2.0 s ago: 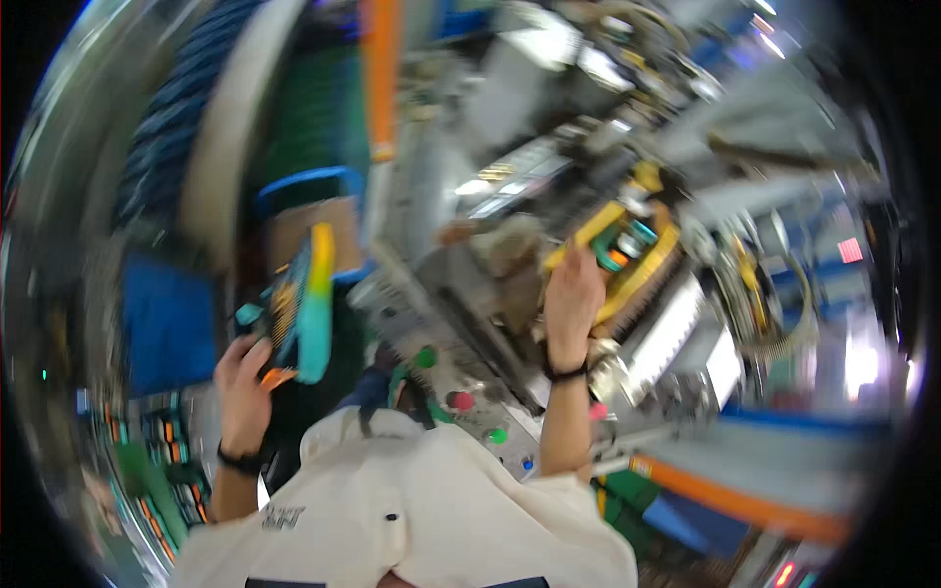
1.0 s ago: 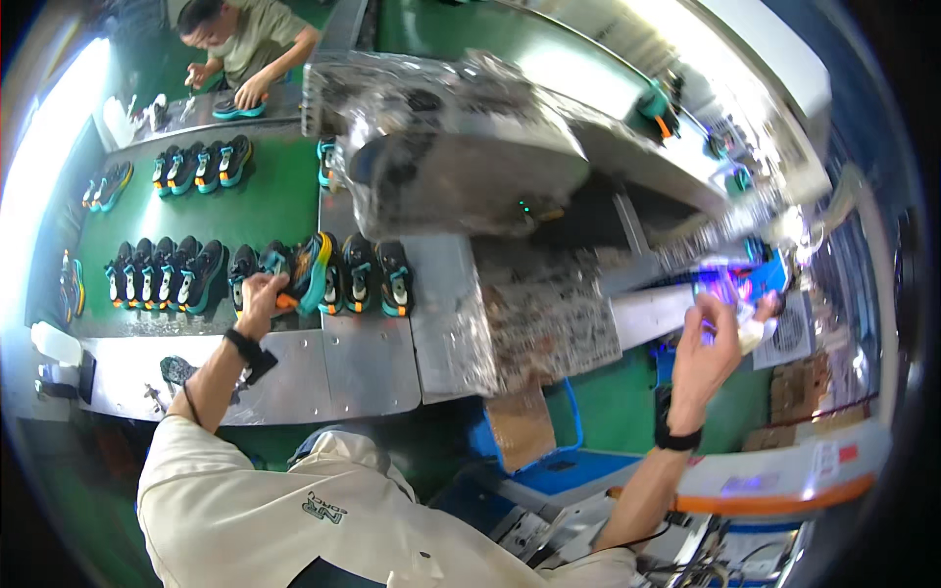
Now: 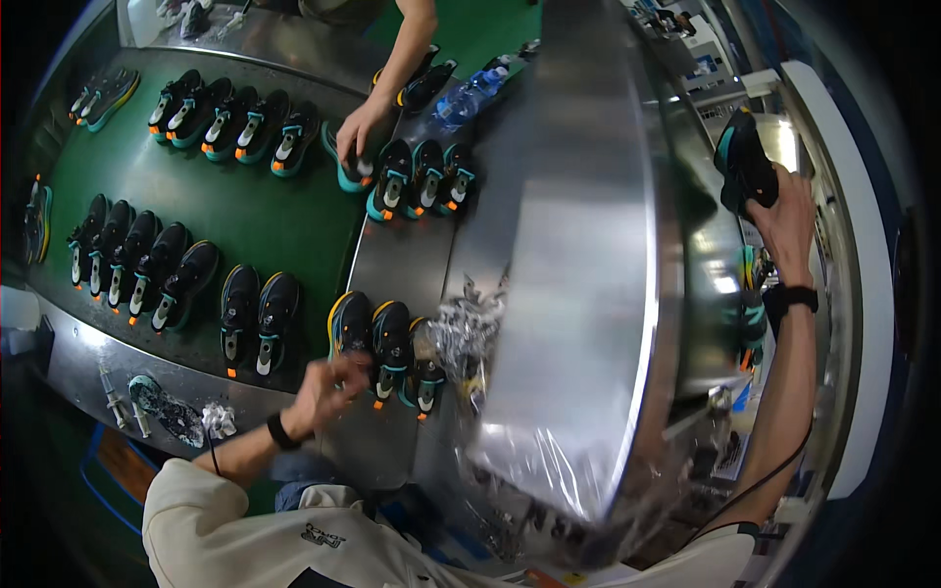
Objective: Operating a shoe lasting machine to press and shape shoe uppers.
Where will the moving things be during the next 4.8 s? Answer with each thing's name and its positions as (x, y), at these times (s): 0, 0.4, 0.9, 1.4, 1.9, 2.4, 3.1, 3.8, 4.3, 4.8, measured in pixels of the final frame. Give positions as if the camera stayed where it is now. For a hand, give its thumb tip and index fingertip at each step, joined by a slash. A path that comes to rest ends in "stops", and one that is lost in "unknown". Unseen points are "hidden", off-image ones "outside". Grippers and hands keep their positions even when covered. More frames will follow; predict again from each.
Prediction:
black sneaker with teal sole: (744, 162) (738, 511) outside outside outside outside outside hidden hidden hidden
black sneaker with teal sole: hidden hidden hidden outside outside outside outside (288, 327) (307, 321) (300, 336)
black sneaker with teal-yellow sole: hidden hidden hidden hidden hidden hidden hidden hidden (746, 272) (654, 573)
left hand: (362, 383)/(362, 380) (540, 577)/(564, 548) outside outside outside outside outside (287, 338)/(272, 331) (301, 352)/(288, 341) (408, 519)/(409, 501)
right hand: (765, 203)/(779, 164) (727, 581)/(765, 556) outside outside outside outside outside (696, 557)/(703, 550) (784, 237)/(775, 228) (775, 564)/(809, 539)

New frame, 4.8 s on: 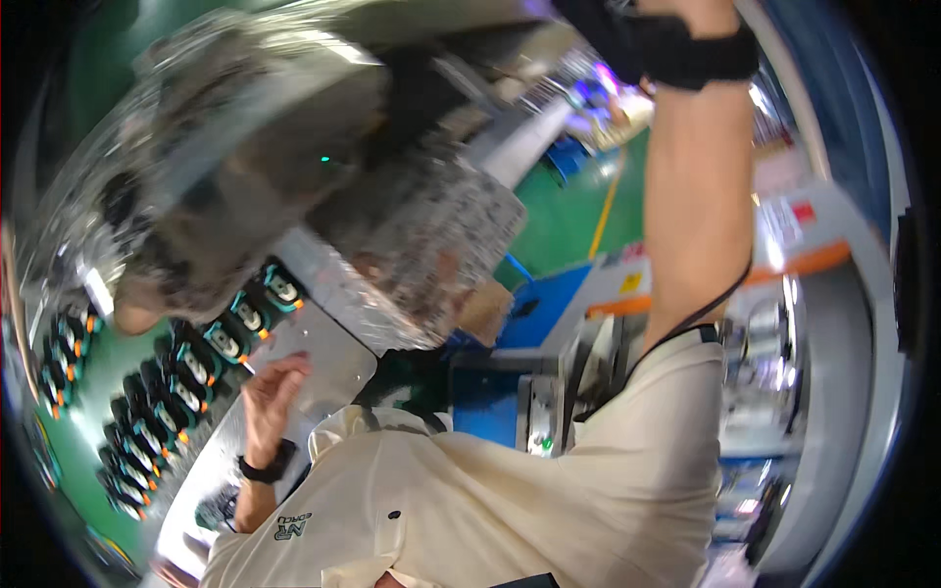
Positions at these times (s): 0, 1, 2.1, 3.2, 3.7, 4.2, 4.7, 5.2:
black sneaker with teal-yellow sole: (454, 177) (682, 516) (651, 438) (667, 449) hidden hidden hidden hidden
black sneaker with teal-yellow sole: hidden (674, 500) (663, 422) (330, 335) (330, 331) (327, 327) stops
black sneaker with teal sole: hidden hidden hidden hidden outside outside outside (649, 366)
left hand: (297, 380)/(295, 365) (649, 486)/(644, 472) (642, 416)/(640, 409) (344, 337)/(330, 338) (341, 351)/(332, 348) (340, 353)/(340, 345) (376, 369)/(376, 352) (627, 389)/(626, 329)

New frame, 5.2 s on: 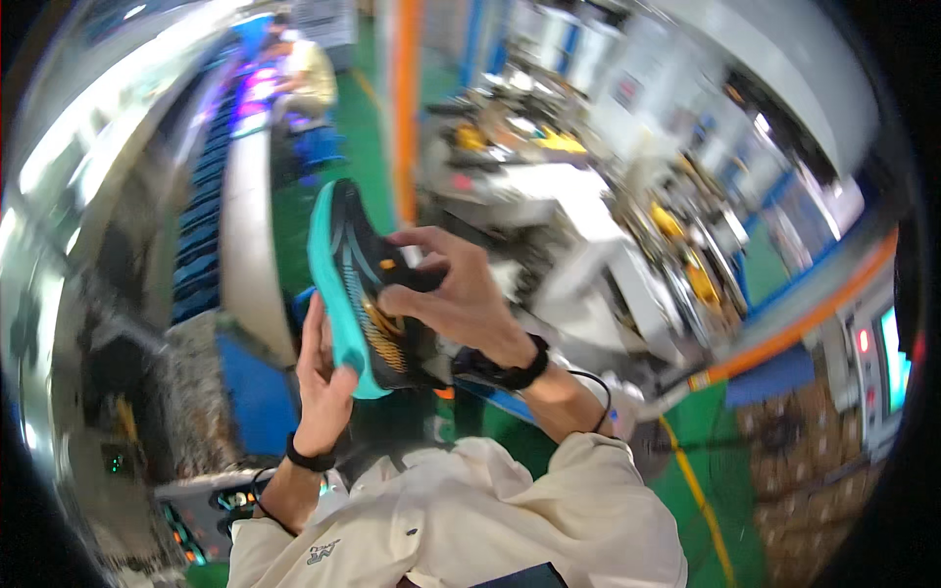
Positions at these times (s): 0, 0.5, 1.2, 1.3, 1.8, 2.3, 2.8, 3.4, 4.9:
black sneaker with teal sole: (368, 294) (661, 290) (696, 241) (662, 225) (600, 229) (602, 224) hidden hidden hidden
black sneaker with teal-yellow sole: hidden hidden (613, 229) (612, 235) (456, 292) (423, 423) (273, 577) (200, 573) hidden
black sneaker with teal-yellow sole: hidden hidden hidden hidden hidden hidden hidden (25, 304) (622, 299)
left hand: (357, 359)/(325, 294) (632, 261)/(616, 256) (606, 223)/(605, 230) (590, 229)/(591, 234) (429, 323)/(423, 323) (412, 451)/(411, 455) outside (212, 573)/(211, 577) (608, 323)/(589, 279)
right hand: (387, 295)/(393, 241) (667, 305)/(677, 295) (702, 235)/(708, 232) (668, 214)/(676, 218) (596, 213)/(617, 212) (487, 344)/(483, 339) (263, 258)/(258, 252) (27, 300)/(19, 266) (610, 326)/(630, 295)

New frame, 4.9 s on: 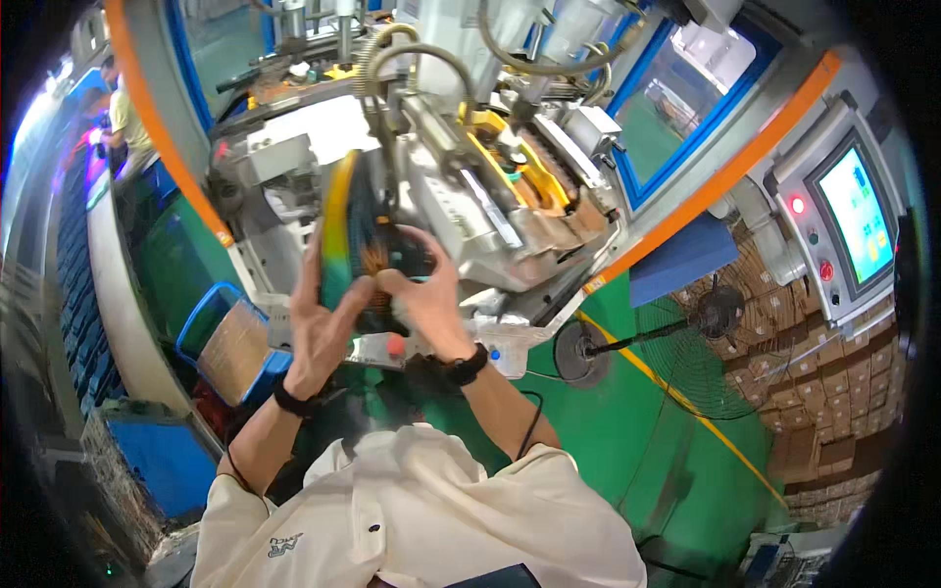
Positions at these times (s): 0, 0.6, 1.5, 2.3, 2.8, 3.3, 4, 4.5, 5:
black sneaker with teal-yellow sole: (365, 243) (592, 230) (440, 151) (419, 152) hidden hidden hidden hidden hidden
black sneaker with teal-yellow sole: hidden (463, 125) (273, 273) (294, 556) (259, 575) outside outside stops
black sneaker with teal-yellow sole: hidden hidden hidden hidden hidden hidden hidden (89, 452) (400, 220)
left hand: (355, 280)/(323, 232) (465, 156)/(450, 156) (257, 332)/(259, 333) (313, 551)/(321, 549) (293, 535)/(299, 539) (284, 530)/(291, 534) (272, 551)/(276, 551) (93, 473)/(117, 412) (374, 223)/(365, 201)
right hand: (376, 277)/(401, 227) (604, 240)/(621, 229) (438, 139)/(455, 127) (335, 306)/(328, 300) unknown

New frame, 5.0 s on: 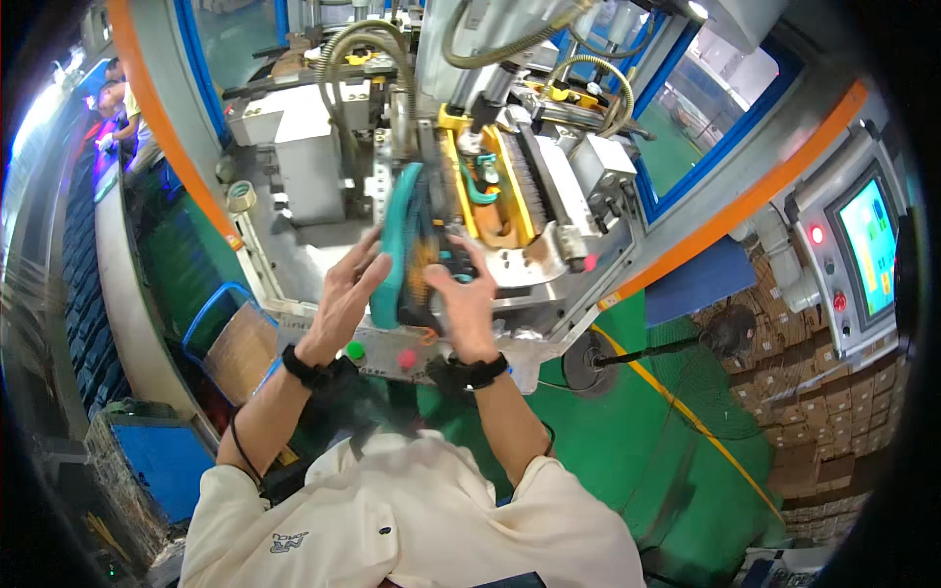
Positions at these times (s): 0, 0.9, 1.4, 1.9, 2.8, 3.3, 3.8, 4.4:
black sneaker with teal-yellow sole: (415, 250) (504, 148) (435, 154) (437, 137) (437, 137) (437, 137) hidden hidden
black sneaker with teal-yellow sole: (481, 176) (426, 161) (237, 271) (242, 329) (272, 358) (271, 511) outside outside
left hand: (388, 254)/(378, 225) (403, 172)/(409, 179) (213, 343)/(214, 341) (235, 393)/(242, 393) (243, 414)/(251, 413) (291, 534)/(291, 533) outside outside
right hand: (427, 266)/(448, 235) (509, 140)/(525, 138) (432, 146)/(447, 137) (338, 333)/(336, 325) outside outside (156, 183)/(155, 175) unknown

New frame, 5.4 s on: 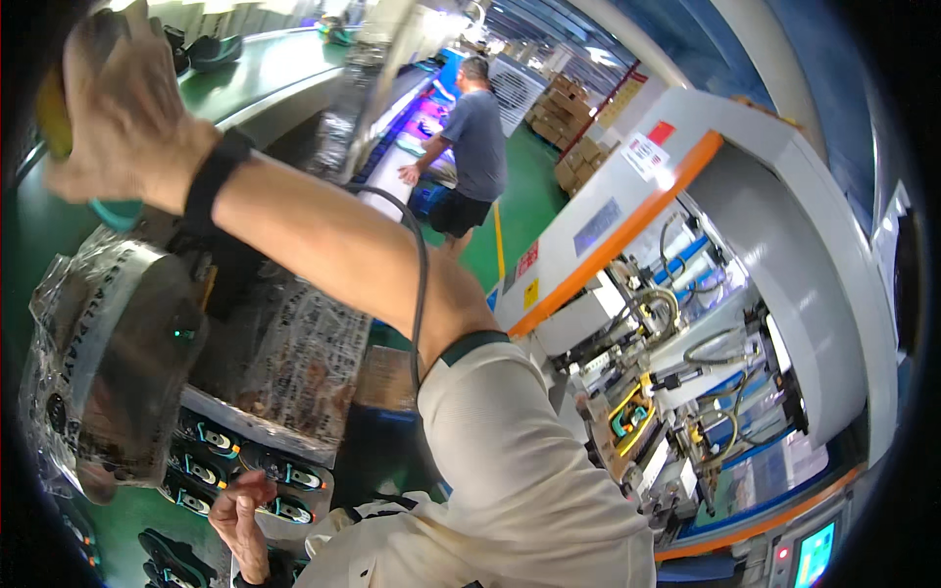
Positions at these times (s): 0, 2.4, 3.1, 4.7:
black sneaker with teal-yellow sole: (88, 118) (646, 405) (636, 415) hidden
black sneaker with teal sole: (629, 419) (553, 404) (330, 543) (292, 556)
left hand: (245, 493)/(253, 485) (507, 431)/(497, 427) (320, 556)/(321, 558) (217, 524)/(218, 538)

